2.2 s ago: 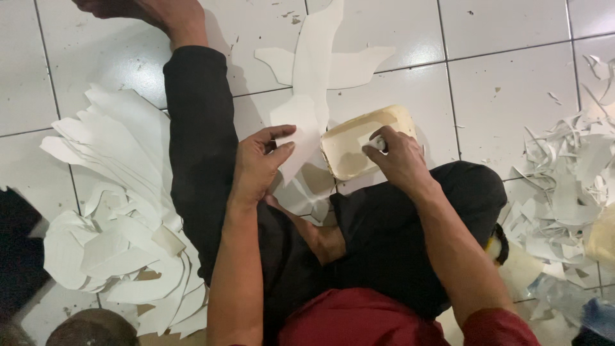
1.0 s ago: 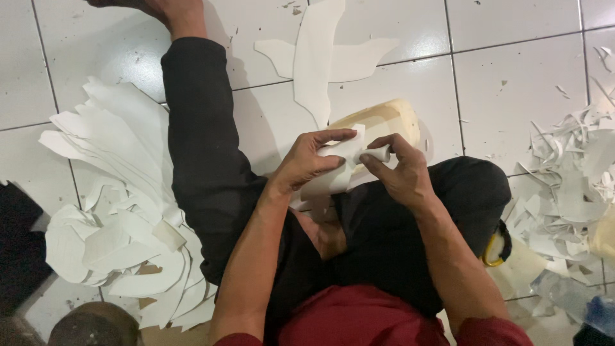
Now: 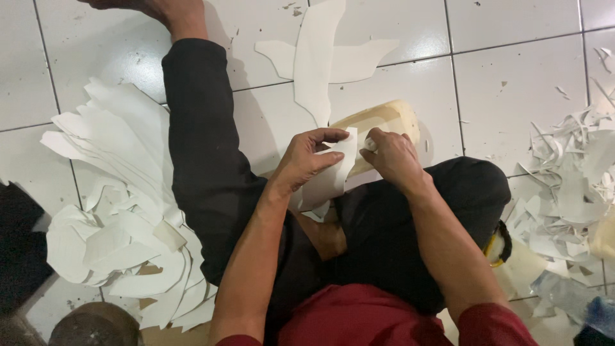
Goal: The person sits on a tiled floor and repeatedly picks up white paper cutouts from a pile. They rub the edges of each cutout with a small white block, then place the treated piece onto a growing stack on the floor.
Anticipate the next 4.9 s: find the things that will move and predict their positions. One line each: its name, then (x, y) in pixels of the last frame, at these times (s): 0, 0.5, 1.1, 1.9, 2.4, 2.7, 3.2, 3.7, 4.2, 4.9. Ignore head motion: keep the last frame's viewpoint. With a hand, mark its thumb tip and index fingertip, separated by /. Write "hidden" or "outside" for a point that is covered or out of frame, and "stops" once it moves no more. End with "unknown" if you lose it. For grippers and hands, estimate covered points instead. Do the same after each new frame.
small white rolled block: (370, 144) (378, 147) (385, 141) (383, 145) (405, 136) (390, 140) (381, 139) (373, 145) (416, 140) (418, 129)
long white paper cutout: (332, 173) (334, 177) (336, 178) (335, 182) (328, 184) (331, 180) (329, 180) (332, 185) (283, 139) (326, 39)
left hand: (345, 156)/(345, 133) (346, 164)/(352, 139) (349, 170)/(355, 136) (349, 172)/(357, 129) (336, 175)/(338, 126) (340, 173)/(334, 119) (339, 171)/(330, 118) (344, 179)/(342, 123) (280, 133)/(255, 96) outside
right hand: (365, 154)/(370, 145) (364, 153)/(371, 140) (374, 143)/(383, 132) (369, 149)/(379, 139) (393, 136)/(403, 128) (379, 141)/(388, 131) (370, 143)/(379, 132) (360, 148)/(371, 136) (409, 136)/(417, 135) (410, 126)/(415, 126)

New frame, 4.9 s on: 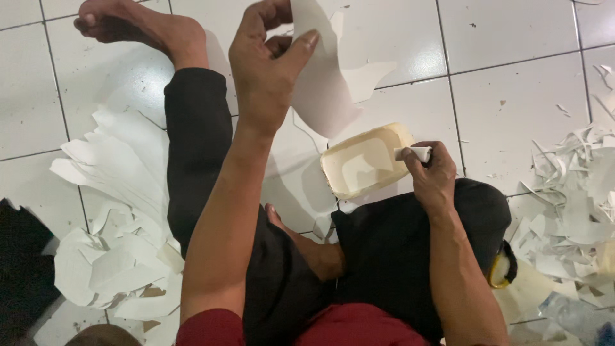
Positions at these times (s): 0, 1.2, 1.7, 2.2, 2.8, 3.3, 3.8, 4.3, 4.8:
long white paper cutout: (322, 72) (330, 90) (330, 90) (330, 90) (330, 90) (334, 85) (336, 91) (334, 80) (330, 82)
long white paper cutout: (360, 81) (360, 81) (360, 81) (360, 81) (360, 81) (360, 81) (360, 81) (360, 81) (308, 96)
left hand: (314, 32)/(298, 10) (316, 135)/(298, 100) (314, 129)/(298, 91) (303, 111)/(290, 87) (313, 100)/(304, 80) (308, 87)/(286, 67) (312, 74)/(310, 80) (310, 75)/(291, 68) (304, 108)/(295, 99)

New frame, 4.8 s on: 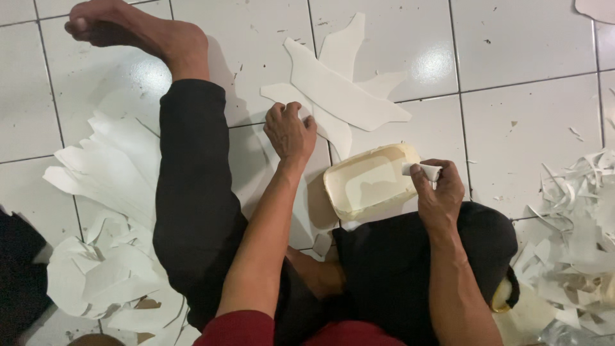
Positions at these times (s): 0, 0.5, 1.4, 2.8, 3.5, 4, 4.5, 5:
small white rolled block: (426, 172) (416, 185) (415, 188) (413, 195) (413, 194) (412, 194) (411, 195) (403, 190)
long white paper cutout: (338, 92) (338, 92) (338, 92) (338, 92) (334, 92) (334, 99) (332, 104) (332, 104)
long white paper cutout: (335, 63) (335, 63) (330, 73) (317, 108) (312, 121) stops
long white paper cutout: (312, 109) (300, 110) (285, 105) stops
left hand: (308, 119)/(298, 110) (294, 128)/(286, 115) (324, 141)/(313, 126) (302, 139)/(293, 127) (353, 131)/(353, 128) (348, 132)/(348, 136) (314, 136)/(323, 124) (194, 194)/(169, 187)
right hand: (417, 167)/(423, 165) (404, 182)/(416, 178) (402, 187)/(414, 183) (404, 194)/(410, 185) (400, 192)/(410, 184) (401, 191)/(407, 184) (398, 195)/(408, 189) (391, 193)/(402, 185)

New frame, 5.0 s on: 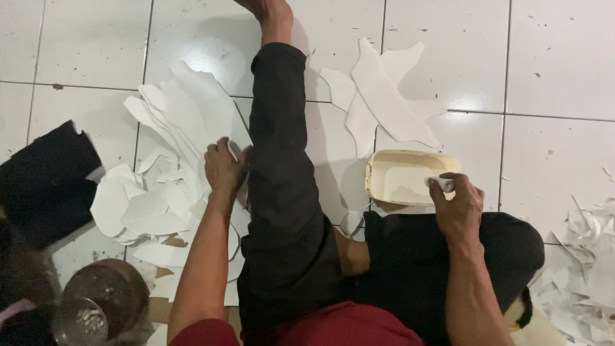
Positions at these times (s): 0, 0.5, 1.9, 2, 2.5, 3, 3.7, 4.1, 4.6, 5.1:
small white rolled block: (443, 184) (443, 184) (435, 187) (435, 188) (428, 195) (436, 184) (438, 186) (430, 185) stops
long white paper cutout: hidden (226, 141) (382, 152) (383, 152) stops
left hand: (248, 150)/(226, 140) (231, 149)/(227, 151) (391, 177)/(393, 153) (393, 177)/(396, 153) (399, 182)/(407, 157) (391, 181)/(398, 158) (393, 183)/(400, 157) (394, 189)/(405, 161) (392, 190)/(402, 162) (390, 193)/(396, 166)
right hand: (430, 184)/(442, 180) (429, 185)/(441, 179) (426, 188)/(436, 179) (428, 189)/(438, 180) (418, 196)/(425, 189) (426, 182)/(437, 177) (428, 184)/(439, 178) (420, 182)/(430, 176) stops

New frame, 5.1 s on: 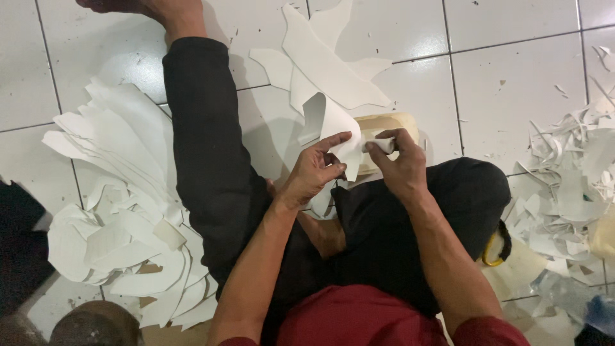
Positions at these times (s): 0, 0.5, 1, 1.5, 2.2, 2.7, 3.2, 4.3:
small white rolled block: (381, 146) (369, 170) (364, 157) (377, 146) (388, 151) (387, 151) (388, 149) (381, 140)
long white paper cutout: (332, 123) (332, 124) (331, 125) (300, 149) (309, 164) (313, 148) (309, 160) (323, 173)
left hand: (346, 167)/(346, 138) (340, 161)/(340, 130) (344, 171)/(347, 138) (285, 148)/(285, 132) (308, 159)/(310, 142) (312, 148)/(312, 119) (319, 137)/(320, 119) (336, 149)/(339, 128)
right hand: (371, 146)/(381, 137) (360, 175)/(367, 163) (354, 161)/(362, 149) (373, 155)/(378, 145) (376, 154)/(385, 145) (377, 156)/(385, 147) (378, 152)/(386, 143) (368, 142)/(380, 131)

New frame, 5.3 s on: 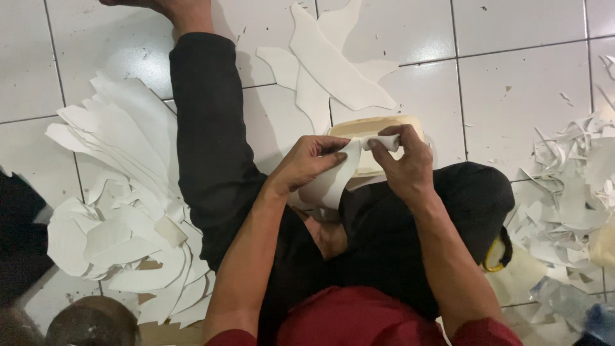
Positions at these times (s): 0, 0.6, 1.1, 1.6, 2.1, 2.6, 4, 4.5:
small white rolled block: (383, 143) (386, 147) (393, 143) (372, 157) (436, 151) (422, 144) (417, 145) (404, 149)
long white paper cutout: (332, 179) (331, 180) (331, 181) (330, 189) (285, 144) outside (331, 74) (331, 74)
left hand: (348, 157)/(353, 143) (347, 160)/(355, 142) (348, 161)/(356, 143) (347, 167)/(356, 151) (291, 127)/(278, 96) outside (163, 106)/(158, 95) (184, 174)/(175, 170)
right hand: (373, 145)/(384, 134) (374, 150)/(385, 139) (381, 141)/(391, 133) (361, 159)/(371, 146) (426, 147)/(434, 146) (415, 142)/(421, 137) (408, 143)/(417, 140) (393, 149)/(408, 142)

